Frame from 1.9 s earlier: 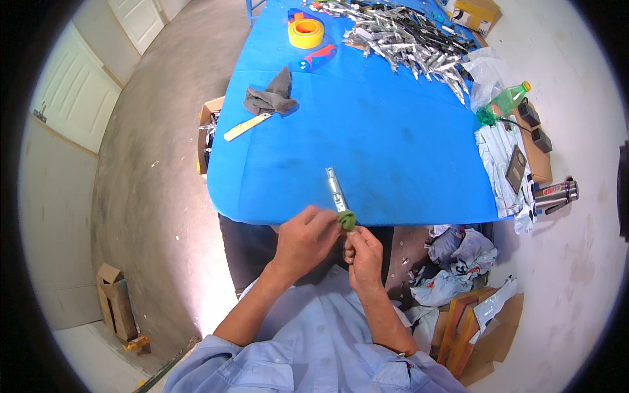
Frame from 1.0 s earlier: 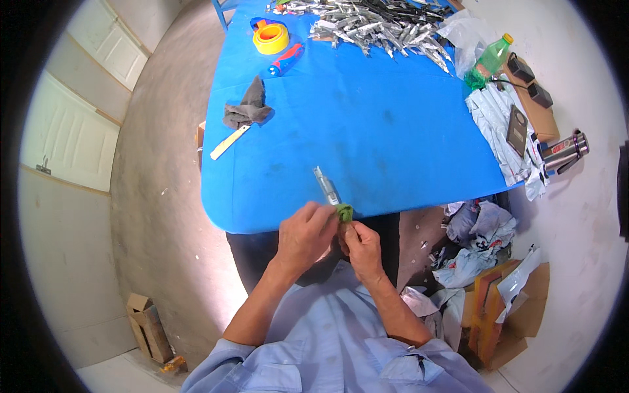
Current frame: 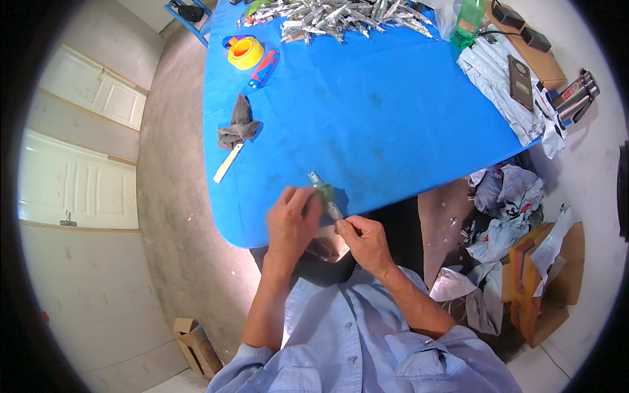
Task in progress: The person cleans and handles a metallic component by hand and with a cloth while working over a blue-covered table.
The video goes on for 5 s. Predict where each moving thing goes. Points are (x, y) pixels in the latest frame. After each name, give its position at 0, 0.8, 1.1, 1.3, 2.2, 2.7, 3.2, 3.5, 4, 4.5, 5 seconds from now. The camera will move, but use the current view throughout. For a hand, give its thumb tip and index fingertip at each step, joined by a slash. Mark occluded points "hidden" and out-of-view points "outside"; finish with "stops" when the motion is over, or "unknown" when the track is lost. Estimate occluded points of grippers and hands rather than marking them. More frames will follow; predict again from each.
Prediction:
silver metal strip component: (330, 204) (331, 203) (335, 203) (335, 202) (331, 203) (333, 201) (340, 200) (341, 200) (341, 200) (342, 194) (343, 193)
green cloth: (324, 195) (278, 202) (281, 202) (282, 202) (281, 201) (281, 200) (281, 200) (282, 199) (283, 199) (272, 207) (272, 207)
left hand: (316, 196)/(315, 191) (273, 202)/(270, 201) (274, 201)/(271, 200) (274, 202)/(271, 200) (275, 202)/(271, 201) (275, 200)/(271, 199) (277, 200)/(273, 197) (277, 200)/(273, 197) (277, 200)/(273, 197) (246, 184)/(234, 175) (234, 172)/(229, 167)
right hand: (339, 222)/(339, 232) (344, 223)/(342, 239) (349, 226)/(344, 239) (349, 225)/(343, 239) (339, 229)/(344, 234) (344, 225)/(345, 236) (352, 222)/(348, 236) (355, 218)/(348, 237) (355, 218)/(347, 237) (356, 216)/(361, 222) (356, 217)/(361, 206)

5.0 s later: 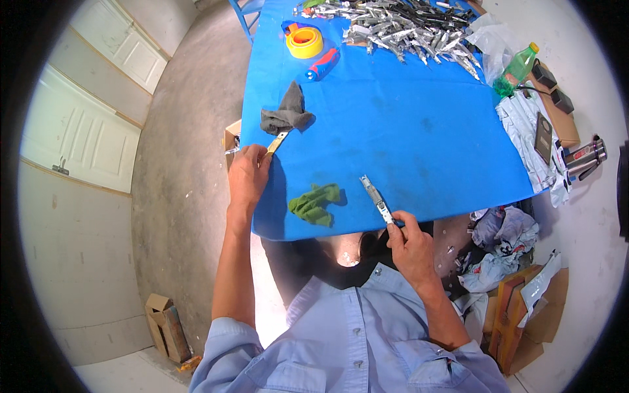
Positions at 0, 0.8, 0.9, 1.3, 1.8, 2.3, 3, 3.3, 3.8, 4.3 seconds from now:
silver metal strip component: (380, 203) (378, 208) (377, 208) (372, 212) (373, 209) (373, 235) stops
yellow-handled scraper knife: (273, 146) (256, 187) (261, 191) (318, 224) (332, 233) (351, 239) stops
left hand: (268, 158)/(263, 152) (249, 187)/(253, 182) (254, 191)/(255, 184) (328, 232)/(314, 218) (331, 237)/(332, 234) (350, 238)/(351, 242) (353, 233)/(356, 234) stops
right hand: (389, 228)/(394, 218) (387, 229)/(391, 214) (386, 230)/(391, 215) (380, 234)/(389, 219) (378, 231)/(378, 213) (381, 255)/(378, 244) (376, 240)/(365, 242) stops

